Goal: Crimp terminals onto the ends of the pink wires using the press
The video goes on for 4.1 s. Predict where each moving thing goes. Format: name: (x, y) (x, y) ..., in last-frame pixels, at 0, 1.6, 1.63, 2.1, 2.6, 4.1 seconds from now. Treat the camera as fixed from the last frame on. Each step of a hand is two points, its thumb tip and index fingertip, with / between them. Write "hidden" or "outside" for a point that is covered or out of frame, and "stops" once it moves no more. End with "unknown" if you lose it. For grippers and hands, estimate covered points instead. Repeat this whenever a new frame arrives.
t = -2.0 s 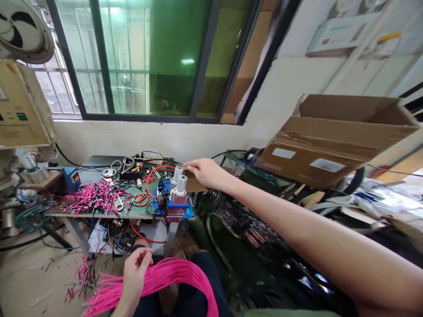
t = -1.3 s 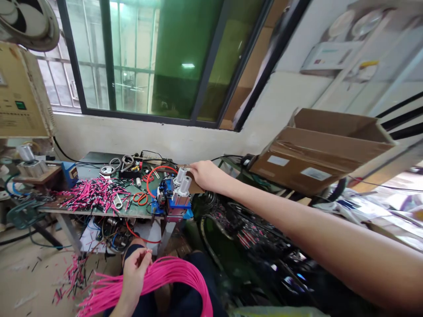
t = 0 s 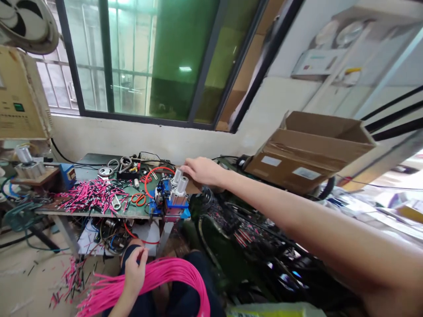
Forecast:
single pink wire: (141, 252) (138, 260) (137, 261) (127, 259) (128, 251) (179, 238)
left hand: (147, 251)/(148, 252) (143, 254)/(146, 256) (142, 255)/(145, 257) (128, 254)/(131, 254) (130, 242)/(132, 242) (177, 241)/(177, 242)

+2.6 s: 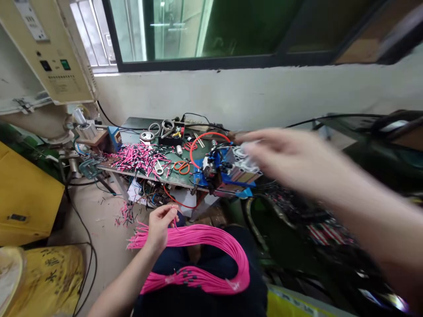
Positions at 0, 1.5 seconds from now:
single pink wire: (174, 215) (239, 218)
left hand: (177, 207)/(178, 207) (233, 220)/(232, 220)
right hand: (247, 148)/(238, 146) (250, 221)/(252, 222)

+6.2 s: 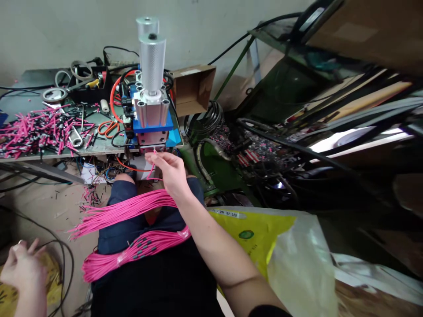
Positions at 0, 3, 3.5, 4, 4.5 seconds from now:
single pink wire: (153, 166) (132, 202) (120, 201) (112, 180) (128, 183)
left hand: (34, 240)/(25, 250) (112, 258)/(128, 237) (102, 176)/(112, 170) (117, 187)/(128, 186) (130, 186)/(131, 182)
right hand: (152, 155)/(150, 158) (140, 200)/(144, 209) (142, 216)/(150, 229) (125, 172)/(121, 171) (129, 171)/(130, 175)

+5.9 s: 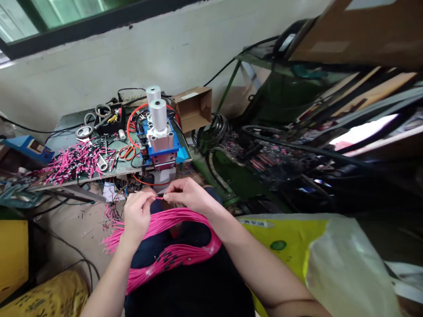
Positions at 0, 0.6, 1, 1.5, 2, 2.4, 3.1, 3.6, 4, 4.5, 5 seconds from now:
single pink wire: (159, 198) (169, 192) (167, 190) (168, 173) (169, 171) (169, 171) (169, 176) (169, 182) (168, 183) (167, 187) (172, 190)
left hand: (153, 197)/(157, 199) (167, 196)/(169, 195) (170, 194)/(169, 195) (174, 179)/(173, 176) (173, 175)/(174, 173) (174, 175)/(174, 172) (175, 183)/(175, 180) (175, 189)/(175, 189) (173, 190)/(175, 188) (171, 191)/(173, 190) (171, 198)/(173, 196)
right hand: (161, 197)/(166, 199) (169, 185)/(173, 187) (167, 187)/(169, 187) (165, 170)/(168, 175) (167, 166)/(167, 170) (166, 165)/(165, 168) (166, 173)/(170, 178) (167, 181)/(166, 183) (167, 182)/(167, 184) (166, 183)/(165, 185) (175, 177)/(172, 178)

